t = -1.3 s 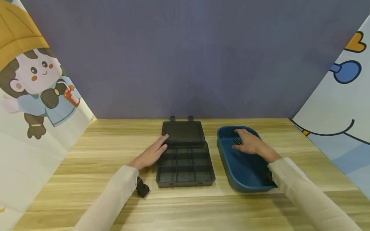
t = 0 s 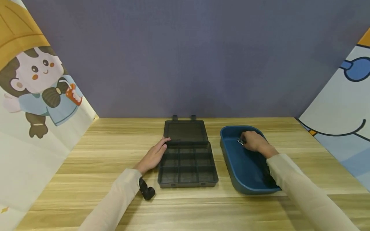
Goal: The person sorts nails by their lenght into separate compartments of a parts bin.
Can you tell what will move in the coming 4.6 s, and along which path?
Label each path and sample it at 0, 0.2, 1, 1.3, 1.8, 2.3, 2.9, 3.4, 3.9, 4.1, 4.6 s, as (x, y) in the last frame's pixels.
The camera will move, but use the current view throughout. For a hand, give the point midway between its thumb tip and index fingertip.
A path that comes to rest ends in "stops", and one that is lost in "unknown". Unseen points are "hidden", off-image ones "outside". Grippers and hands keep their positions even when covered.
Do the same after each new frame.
silver metal nail: hidden hidden hidden hidden (244, 135) (243, 135) (238, 135) (226, 138) (215, 139) (210, 141) (200, 149)
right hand: (245, 143) (245, 142) (245, 141) (246, 140) (249, 138) (250, 138) (244, 138) (232, 140) (220, 142) (215, 143) (204, 152)

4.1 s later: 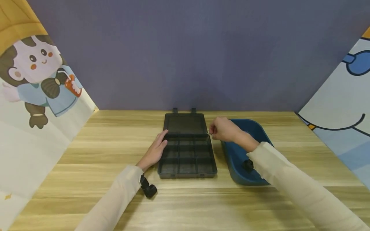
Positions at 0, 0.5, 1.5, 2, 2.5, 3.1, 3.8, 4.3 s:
silver metal nail: (209, 134) (199, 142) (199, 150) (199, 150) (199, 157) stops
right hand: (214, 137) (204, 145) (207, 152) (206, 152) (206, 150) (226, 140) (242, 138) (247, 139)

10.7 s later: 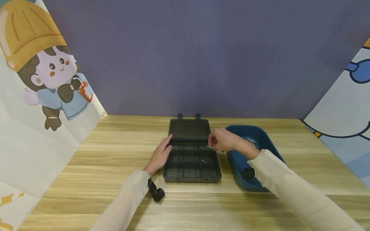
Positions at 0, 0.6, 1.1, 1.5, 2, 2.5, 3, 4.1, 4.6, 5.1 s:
silver metal nail: (210, 147) (203, 151) (203, 153) (204, 154) (205, 159) stops
right hand: (215, 149) (209, 152) (208, 155) (210, 156) (209, 156) (215, 150) (229, 145) (252, 142) (256, 142) (254, 145)

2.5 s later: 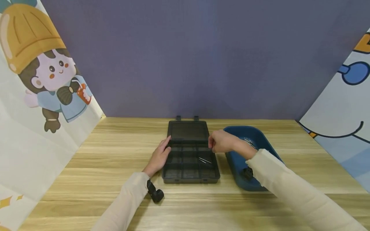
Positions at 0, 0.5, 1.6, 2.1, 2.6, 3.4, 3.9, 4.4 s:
right hand: (214, 151) (228, 145) (249, 142) (253, 143) (252, 145) (250, 146) stops

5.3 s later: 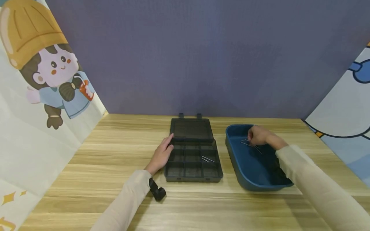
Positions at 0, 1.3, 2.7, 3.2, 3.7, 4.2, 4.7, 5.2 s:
silver metal nail: (247, 141) (236, 142) (207, 146) (204, 149) (204, 155) (205, 159) stops
right hand: (254, 144) (242, 144) (213, 148) (210, 151) (210, 154) (213, 151) (226, 143) (239, 143)

